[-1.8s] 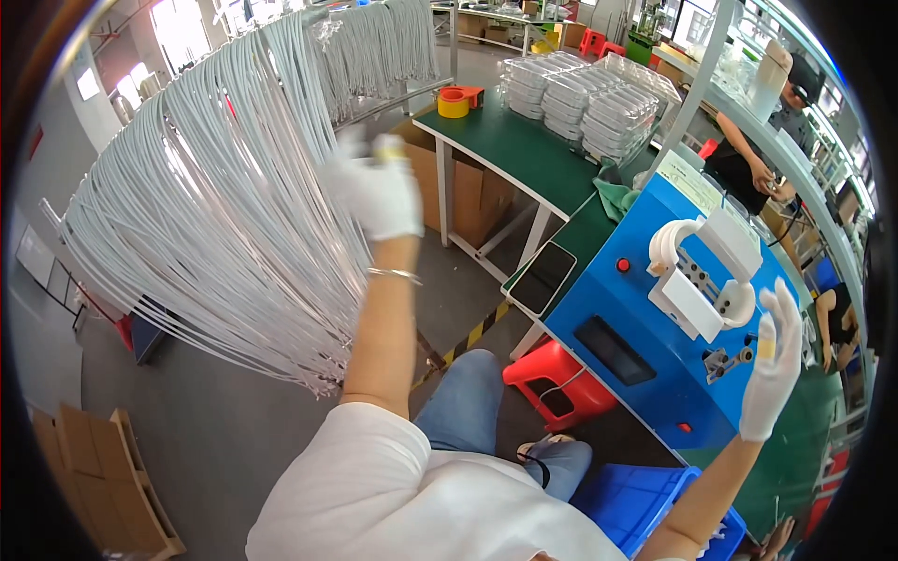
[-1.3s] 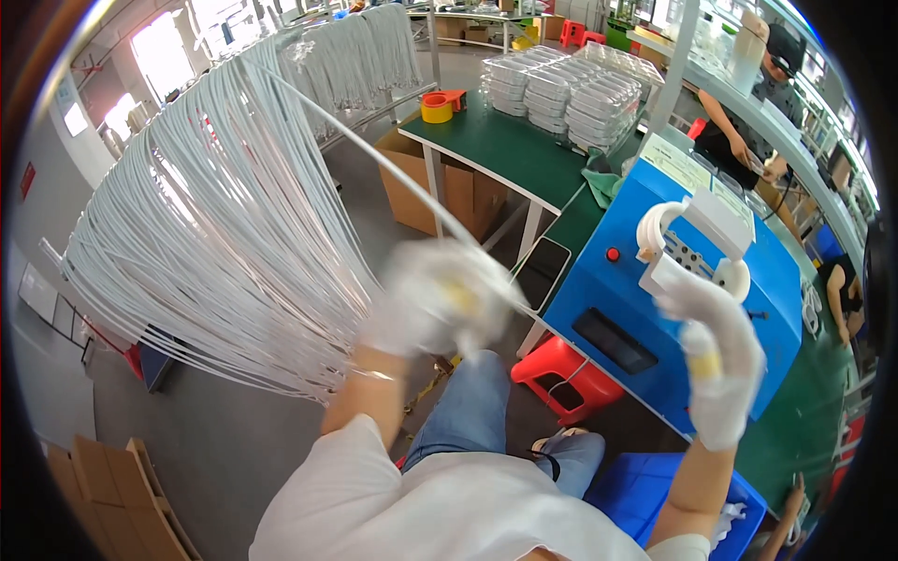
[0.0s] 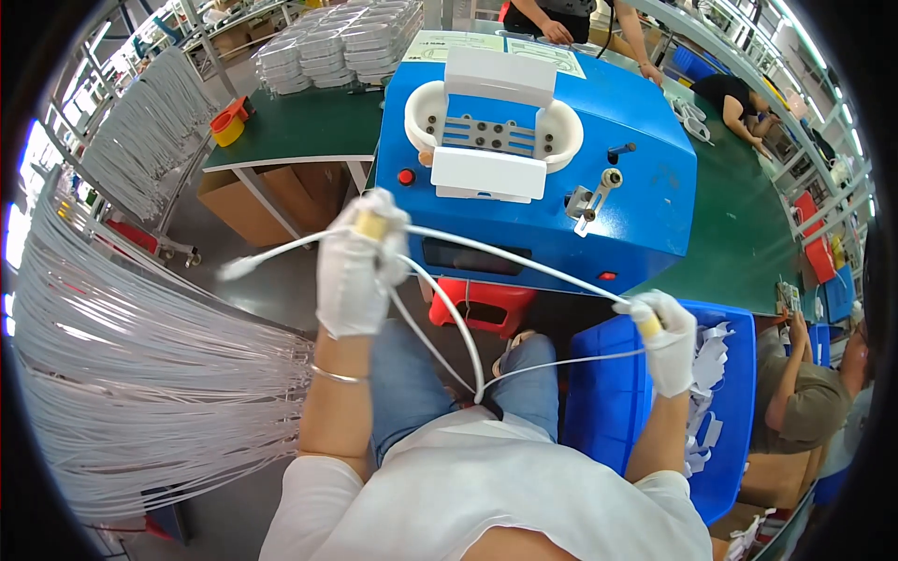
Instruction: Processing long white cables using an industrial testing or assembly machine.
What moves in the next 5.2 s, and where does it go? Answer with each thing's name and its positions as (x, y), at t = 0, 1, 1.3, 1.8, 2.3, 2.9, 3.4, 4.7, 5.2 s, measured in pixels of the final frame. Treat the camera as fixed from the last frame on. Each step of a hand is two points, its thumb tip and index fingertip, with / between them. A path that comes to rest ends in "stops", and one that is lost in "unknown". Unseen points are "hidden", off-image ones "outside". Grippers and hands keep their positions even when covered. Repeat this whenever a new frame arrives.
long white cable: (519, 261) (629, 362) (645, 329) (686, 359) (713, 210) (646, 180) (556, 179) (543, 152) (486, 121)
left hand: (394, 210)/(410, 217) (416, 143)/(405, 143) (391, 194)/(372, 164) (484, 211)/(493, 163) (485, 406)/(508, 388) (548, 411)/(573, 384) (551, 394)/(575, 368) (527, 19)/(567, 35) (413, 87)/(432, 76)
right hand: (623, 306)/(618, 312) (768, 226)/(760, 229) (712, 170)/(709, 181) (749, 207)/(743, 221) (759, 241)/(752, 253) (707, 224)/(702, 239) (650, 189)/(645, 213) (618, 73)/(612, 75) (559, 75)/(534, 51)

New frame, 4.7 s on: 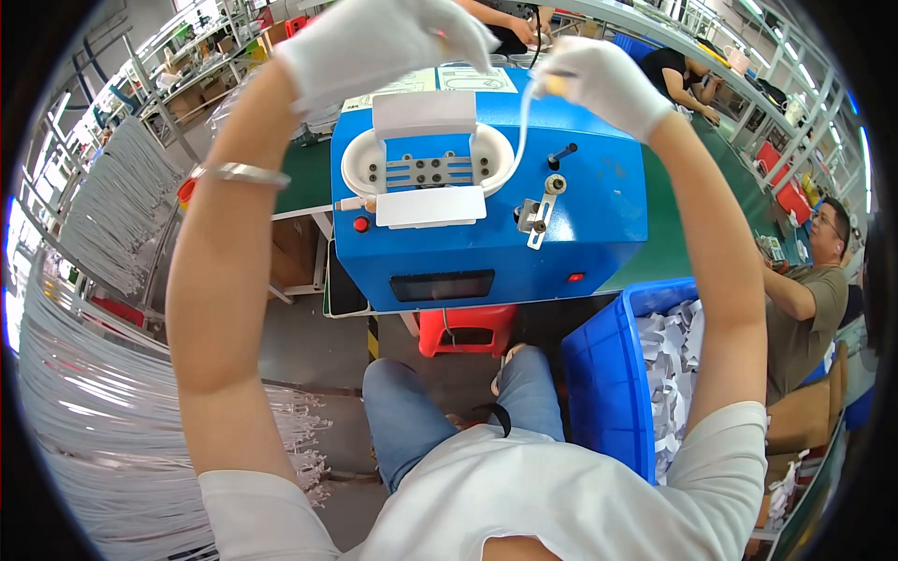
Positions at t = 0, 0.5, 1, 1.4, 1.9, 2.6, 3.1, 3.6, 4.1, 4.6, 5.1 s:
white cardboard cable sleeve: (428, 161) (425, 163) (438, 167) (429, 170) (443, 166) (445, 166) (444, 167) (443, 168) (452, 159) (443, 168) (407, 174)
long white cable: (491, 175) (431, 160) (447, 161) (436, 163) (452, 159) (453, 160) (452, 160) (451, 161) (453, 155) (438, 164) (380, 154)
left hand: (441, 59)/(479, 66) (356, 140)/(372, 126) (401, 131)/(400, 111) (354, 135)/(369, 123) (403, 133)/(404, 118) (409, 135)/(404, 109) (408, 130)/(404, 108) (406, 128)/(404, 109) (362, 136)/(348, 113) (374, 224)/(379, 201) (448, 272)/(427, 175)
right hand: (549, 84)/(544, 86) (485, 103)/(457, 86) (485, 132)/(469, 116) (477, 128)/(461, 116) (469, 111)/(462, 96) (458, 116)/(441, 107) (450, 119)/(445, 116) (449, 119)/(439, 113) (446, 119)/(444, 117) (455, 142)/(441, 119) (488, 133)/(470, 112)

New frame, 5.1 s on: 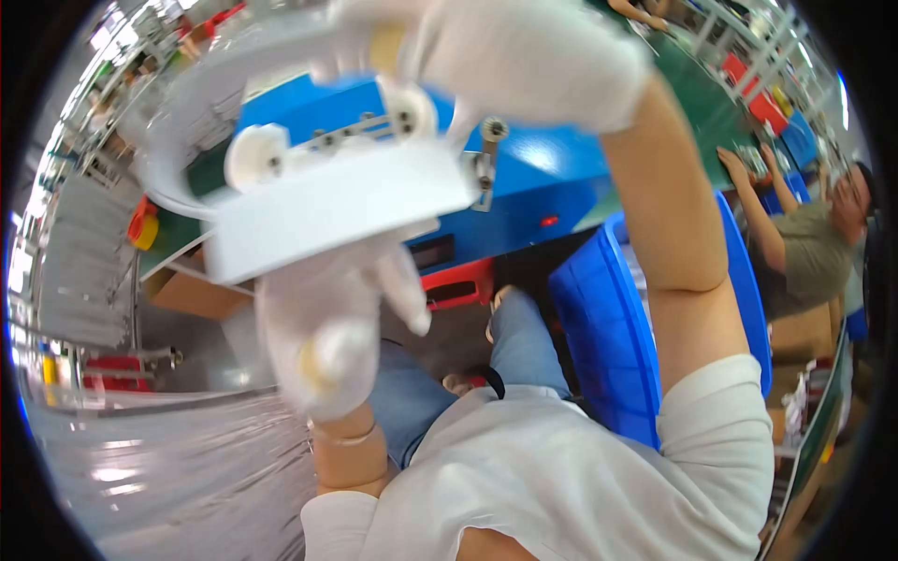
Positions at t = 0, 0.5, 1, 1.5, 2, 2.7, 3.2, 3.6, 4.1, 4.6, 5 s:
white cardboard cable sleeve: (323, 147) (677, 144) hidden hidden hidden hidden hidden hidden hidden hidden hidden
long white cable: (288, 133) (672, 147) hidden hidden hidden hidden hidden hidden hidden hidden hidden
white cardboard cable sleeve: hidden hidden hidden (645, 302) (512, 412) (465, 393) (446, 378) (469, 377) (471, 372) (465, 327) (397, 308)
left hand: (359, 295)/(326, 150) (333, 344)/(322, 305) (382, 319)/(372, 292) (487, 349)/(493, 318) (480, 453)/(496, 408) (451, 393)/(452, 385) (434, 382)/(438, 381) (457, 383)/(456, 382) (461, 382)/(460, 373) (469, 380)/(453, 335) (326, 292)/(309, 247)
right hand: (404, 74)/(376, 54) (689, 202)/(686, 196) (684, 293)/(683, 288) (681, 263)/(677, 270) (544, 391)/(522, 370) (525, 403)/(498, 394) (506, 369)/(493, 358) (485, 366)/(494, 361) (490, 359)/(487, 356) (501, 296)/(505, 285) (507, 238)/(513, 201)

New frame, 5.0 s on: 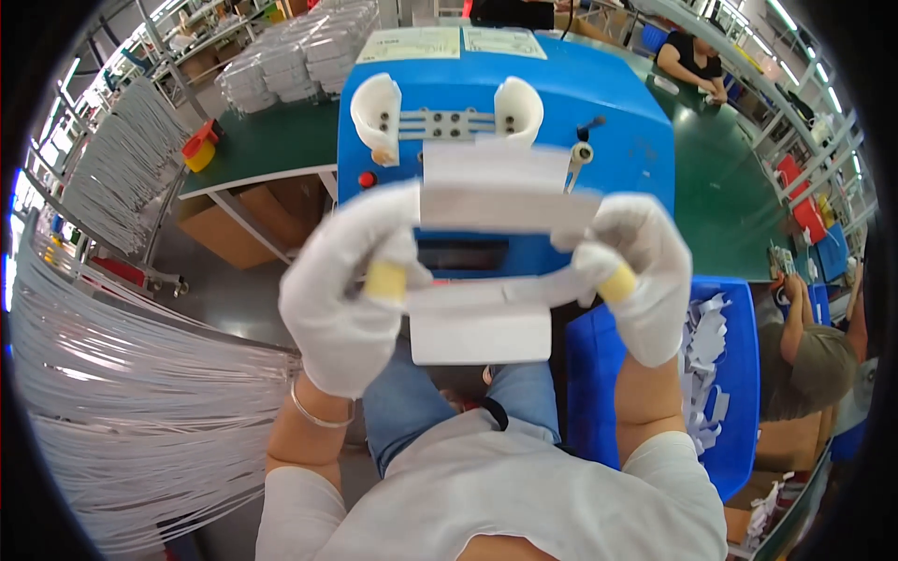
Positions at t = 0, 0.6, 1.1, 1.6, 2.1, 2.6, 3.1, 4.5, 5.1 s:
white cardboard cable sleeve: (491, 252) (447, 106) (430, 104) (447, 112) stops
long white cable: hidden hidden hidden hidden (77, 331) (323, 235) (540, 322) (536, 338) (585, 309)
left hand: (409, 236)/(408, 191) (376, 81)/(381, 67) (426, 166)/(447, 179) (115, 292)/(109, 311) (84, 332)/(93, 336) (538, 374)/(517, 356) (521, 406)/(508, 274) (360, 129)/(365, 136) (347, 161)/(322, 135)
right hand: (576, 239)/(586, 212) (539, 78)/(526, 79) (481, 47)/(482, 51) (602, 92)/(589, 65) (558, 159)/(544, 116) (339, 300)/(330, 295) (571, 323)/(554, 314) (669, 216)/(659, 224) (664, 149)/(656, 151)

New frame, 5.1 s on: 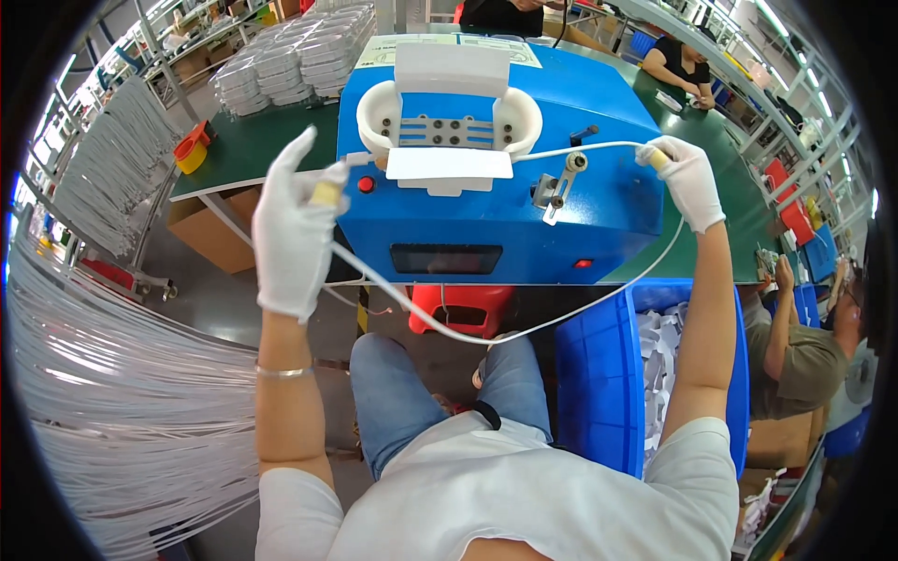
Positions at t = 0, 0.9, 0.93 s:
long white cable: (575, 311) (638, 177) (632, 175)
left hand: (344, 168)/(319, 142) (479, 382)/(486, 375) (481, 381)/(487, 372)
right hand: (651, 157)/(643, 158) (675, 199)/(672, 213) (670, 200)/(667, 213)

